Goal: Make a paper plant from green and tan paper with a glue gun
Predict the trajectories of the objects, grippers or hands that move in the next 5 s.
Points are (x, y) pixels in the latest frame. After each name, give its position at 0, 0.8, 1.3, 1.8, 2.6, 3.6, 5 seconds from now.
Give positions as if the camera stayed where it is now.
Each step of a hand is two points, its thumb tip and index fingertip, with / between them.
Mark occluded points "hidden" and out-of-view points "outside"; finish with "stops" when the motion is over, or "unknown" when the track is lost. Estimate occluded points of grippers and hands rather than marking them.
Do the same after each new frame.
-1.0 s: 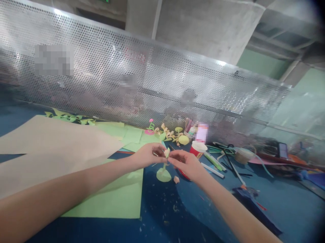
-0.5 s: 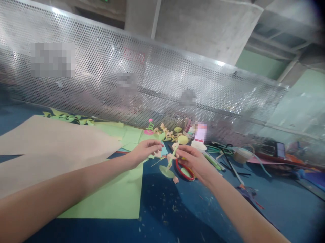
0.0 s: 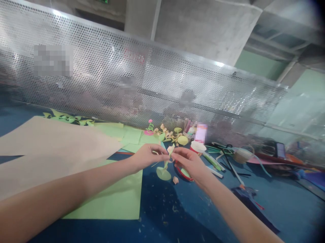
green paper plant with round base and tan flowers: (166, 165) (161, 160) (163, 161) (161, 159) stops
dark blue glue gun: (247, 200) (247, 200) (249, 197) (218, 158) (194, 156) (193, 159) (192, 160)
left hand: (169, 158)/(168, 156) (164, 154)/(165, 155) (162, 153)/(162, 155) (166, 152)/(167, 154) (164, 149)/(162, 148) (164, 148)/(163, 147) (166, 150)/(165, 149)
right hand: (173, 154)/(171, 153) (206, 161)/(208, 165) (251, 204)/(258, 209) (202, 162)/(202, 170) (183, 162)/(186, 173) (183, 164)/(188, 178) (183, 164)/(181, 166)

